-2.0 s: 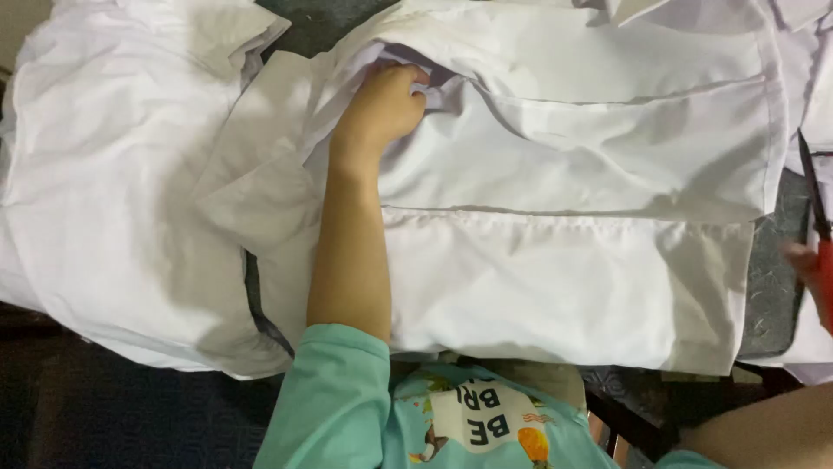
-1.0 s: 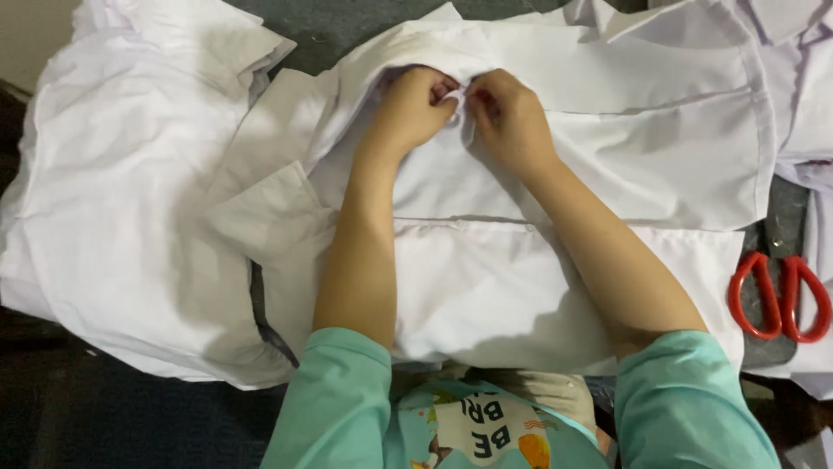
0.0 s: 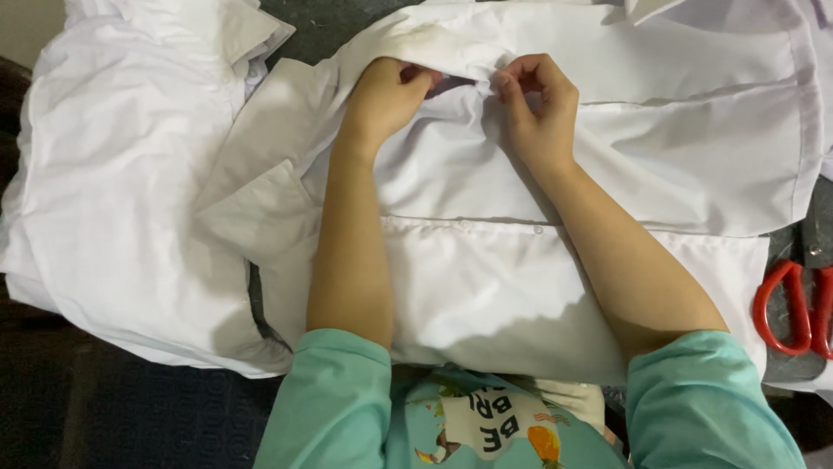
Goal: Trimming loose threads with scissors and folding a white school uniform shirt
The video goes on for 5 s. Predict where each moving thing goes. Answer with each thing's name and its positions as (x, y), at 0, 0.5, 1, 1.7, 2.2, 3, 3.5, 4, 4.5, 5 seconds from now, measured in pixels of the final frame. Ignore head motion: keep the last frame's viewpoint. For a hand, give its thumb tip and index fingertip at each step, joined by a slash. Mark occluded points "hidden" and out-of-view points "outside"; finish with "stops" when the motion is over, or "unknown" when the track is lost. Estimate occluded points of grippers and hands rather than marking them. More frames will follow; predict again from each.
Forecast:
left hand: (431, 73)/(434, 88) (461, 44)/(468, 62) (399, 32)/(390, 42) (445, 100)/(443, 96) (436, 85)/(446, 81) (328, 29)/outside (319, 117)/(280, 73) (251, 79)/(240, 68) (253, 109)/(249, 81) (247, 108)/(239, 76)
right hand: (509, 76)/(506, 82) (464, 106)/(460, 67) (493, 118)/(469, 87) (467, 99)/(465, 98) (476, 100)/(467, 98) (478, 105)/(469, 83) (464, 117)/(450, 104) (454, 135)/(448, 103) (359, 243)/(356, 215) (353, 362)/(309, 327)

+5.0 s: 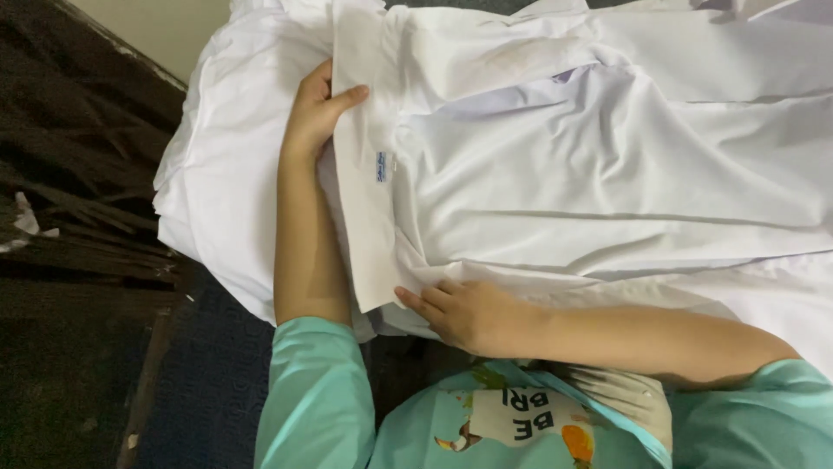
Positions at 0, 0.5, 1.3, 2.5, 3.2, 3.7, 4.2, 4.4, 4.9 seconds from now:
left hand: (368, 90)/(362, 63) (372, 95)/(374, 83) (366, 97)/(372, 81) (388, 117)/(377, 71) (394, 99)/(386, 76) (393, 96)/(377, 65) (349, 81)/(340, 53) (349, 79)/(339, 56) (352, 310)/(403, 239)
right hand: (436, 331)/(401, 291) (431, 170)/(423, 151) (451, 109)/(437, 114) (412, 111)/(408, 92) (392, 136)/(411, 117) (439, 87)/(433, 99) (434, 116)/(419, 100) (478, 156)/(469, 129) (785, 286)/(796, 246)

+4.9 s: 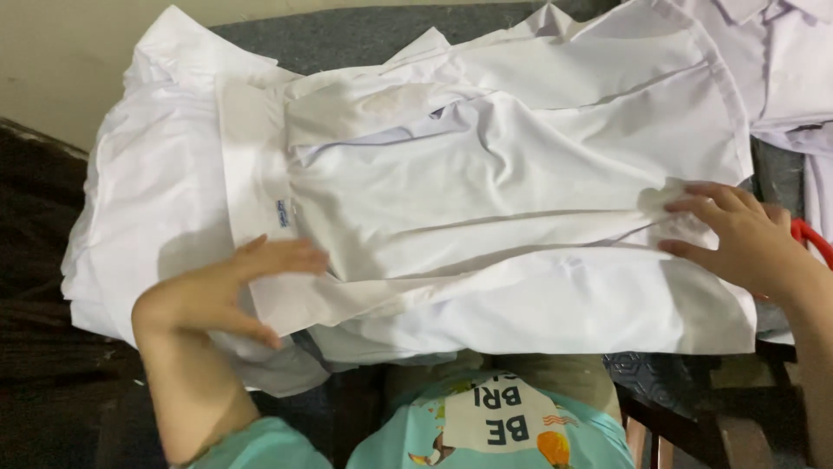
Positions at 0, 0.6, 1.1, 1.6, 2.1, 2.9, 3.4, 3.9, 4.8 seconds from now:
white uniform shirt with badge: (501, 195) (513, 200) (514, 188) (506, 189) (504, 194) (513, 212) (508, 217) (501, 199) (478, 206)
left hand: (282, 348)/(323, 270) (276, 278)/(289, 270) (295, 220)/(254, 184) (336, 321)/(324, 355) (308, 324)/(310, 313) (280, 333)/(282, 329) (283, 333)/(283, 309) (254, 325)/(251, 315) (261, 113)/(252, 97)
right hand: (662, 246)/(666, 211) (728, 247)/(726, 220) (755, 230)/(778, 187) (751, 312)/(735, 351) (741, 333)/(731, 332) (764, 353)/(761, 371) (748, 360)/(724, 360) (736, 342)/(731, 360) (585, 35)/(578, 32)

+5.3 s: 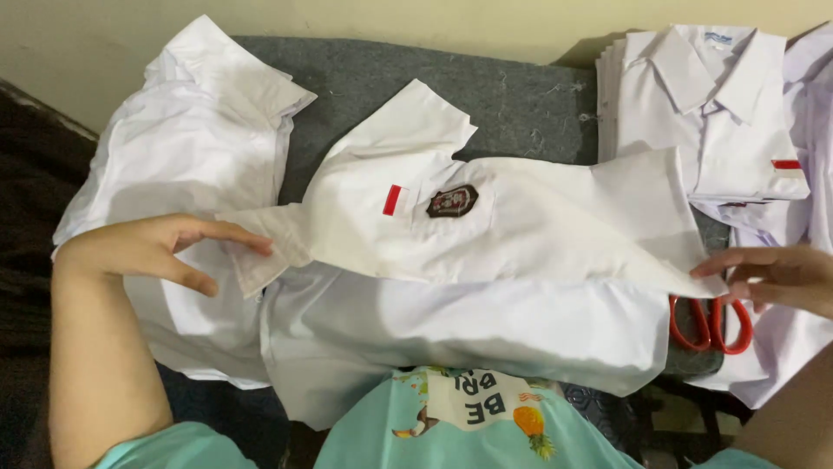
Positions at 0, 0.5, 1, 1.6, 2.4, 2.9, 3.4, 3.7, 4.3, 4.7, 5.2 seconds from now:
white uniform shirt with badge: (462, 261) (468, 272) (476, 249) (472, 239) (470, 239) (471, 239) (467, 247) (457, 243) (460, 249) (463, 248) (464, 230)
left hand: (219, 295)/(268, 247) (374, 132)/(334, 122) (313, 59)/(301, 82) (332, 74)/(316, 85) (505, 129)/(499, 116) (370, 55)/(329, 74) (359, 82)/(329, 92) (353, 50)/(334, 72) (376, 39)/(374, 43) (382, 47)/(379, 49) (402, 71)/(373, 61)
right hand: (734, 293)/(697, 275) (667, 182)/(673, 200) (702, 137)/(694, 150) (695, 113)/(708, 119) (529, 109)/(534, 111) (521, 133)/(524, 127) (498, 78)/(498, 90) (424, 83)/(431, 115) (437, 57)/(442, 62) (452, 71)/(464, 74) (464, 84)/(470, 72)

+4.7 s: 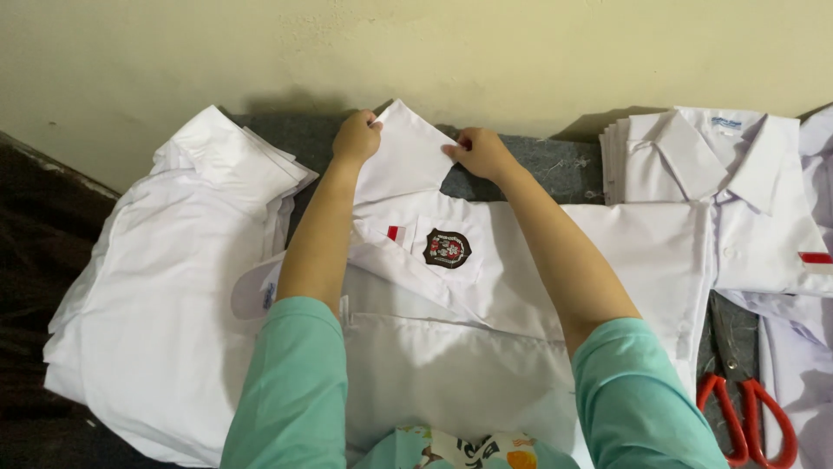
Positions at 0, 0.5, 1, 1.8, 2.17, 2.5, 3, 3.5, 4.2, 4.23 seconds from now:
left hand: (380, 123)/(377, 123) (391, 164)/(365, 148) (325, 335)/(310, 286) (393, 285)/(387, 271) (374, 280)/(371, 269) (407, 298)/(408, 268) (413, 302)/(414, 274) stops
right hand: (446, 150)/(459, 152) (455, 170)/(461, 158) (470, 331)/(471, 326) (462, 251)/(466, 246) (478, 222)/(473, 216) (456, 263)/(454, 258) (528, 157)/(524, 130) (456, 268)/(454, 263) (503, 176)/(500, 145) (494, 192)/(487, 167)

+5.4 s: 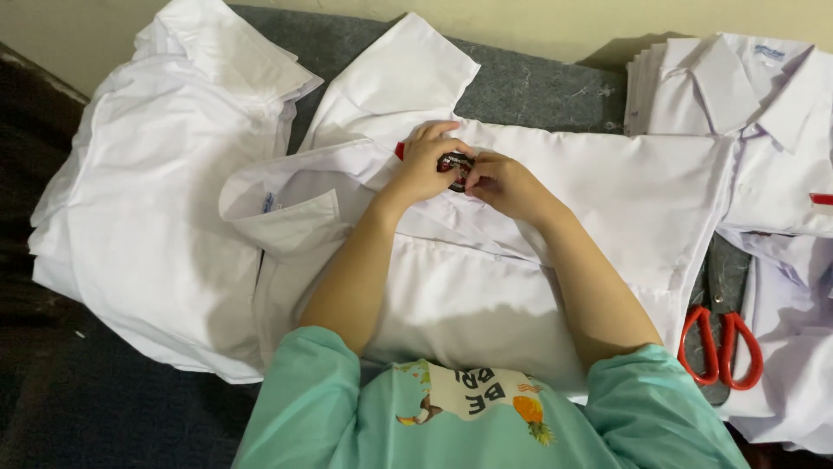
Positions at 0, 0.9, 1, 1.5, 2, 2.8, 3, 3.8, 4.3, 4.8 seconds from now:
left hand: (461, 173)/(471, 155) (469, 198)/(474, 155) (470, 194)/(474, 155) (473, 201)/(473, 156) (472, 173)/(454, 130) (378, 76)/(334, 51) (342, 80)/(336, 72) (436, 144)/(405, 104) (366, 249)/(359, 215) (419, 250)/(400, 206)
right hand: (468, 196)/(469, 189) (490, 164)/(485, 155) (490, 159)/(486, 155) (545, 115)/(556, 77) (475, 161)/(470, 150) (433, 182)/(438, 135) (430, 185)/(437, 137) (714, 163)/(737, 142) (656, 278)/(656, 280) (684, 275)/(685, 278)

